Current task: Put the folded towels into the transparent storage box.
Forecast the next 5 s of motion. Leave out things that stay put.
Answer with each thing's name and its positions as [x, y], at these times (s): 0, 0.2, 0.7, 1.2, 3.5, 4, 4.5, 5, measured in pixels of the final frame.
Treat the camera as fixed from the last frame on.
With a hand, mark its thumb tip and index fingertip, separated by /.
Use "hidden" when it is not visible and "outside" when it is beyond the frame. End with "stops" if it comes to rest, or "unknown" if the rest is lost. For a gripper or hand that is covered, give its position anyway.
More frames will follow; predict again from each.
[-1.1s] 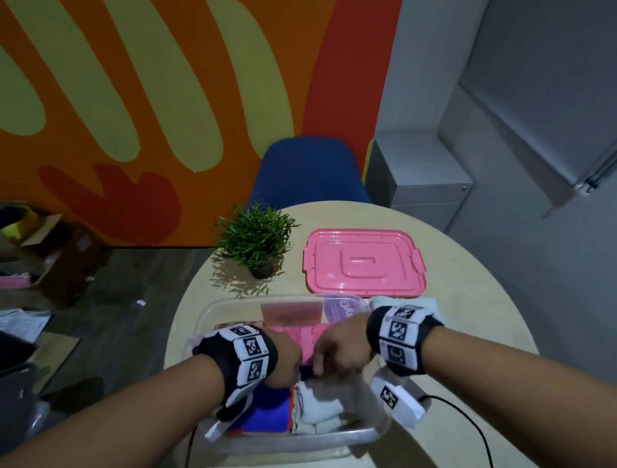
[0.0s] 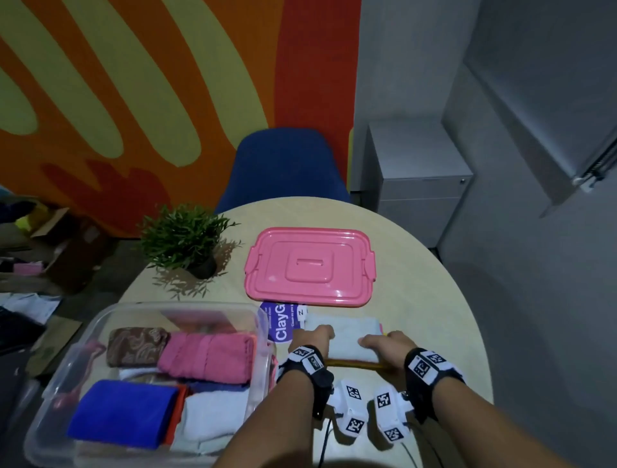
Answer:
stack of folded towels, white on top of yellow: [342, 341] [362, 355] [384, 297] [176, 358] [278, 417] stops
pink plastic lid: [310, 266] [310, 266] [310, 266] [310, 266] [310, 266] [310, 266] [308, 265] [308, 234]
left hand: [337, 332]/[312, 336] [357, 347]/[336, 350] [365, 295]/[351, 297] [133, 366]/[157, 358] [231, 366]/[220, 358] unknown
right hand: [355, 339]/[376, 345] [372, 359]/[380, 363] [399, 299]/[390, 295] [186, 371]/[212, 332] [269, 384]/[270, 370] [346, 266]/[351, 264] [357, 285]/[366, 277] [376, 250]/[374, 241]

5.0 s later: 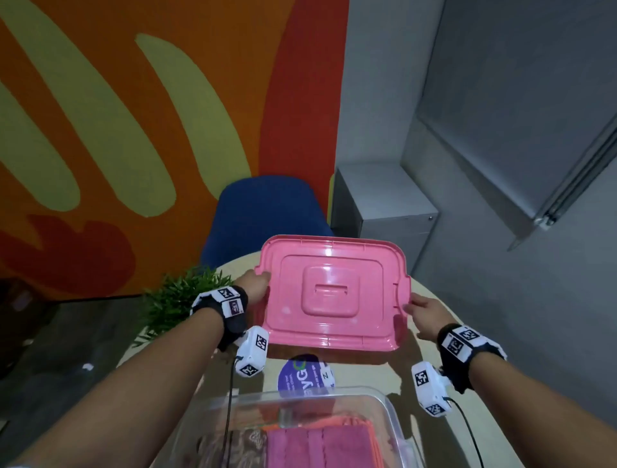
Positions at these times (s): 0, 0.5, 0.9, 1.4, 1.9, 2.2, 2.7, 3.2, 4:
pink plastic lid: [332, 292] [317, 318] [303, 455] outside outside outside outside [301, 432] [317, 300]
transparent storage box: [294, 432] [294, 432] [294, 432] [294, 432] [294, 432] [294, 432] [294, 432] [303, 466] [318, 342]
left hand: [270, 269]/[268, 285] [163, 294]/[209, 320] outside/[152, 443] outside outside outside outside outside/[217, 430] [260, 351]/[259, 329]
right hand: [405, 304]/[397, 295] [460, 309]/[426, 316] [435, 441]/[425, 440] outside/[415, 443] outside outside outside outside/[379, 434] [377, 337]/[370, 315]

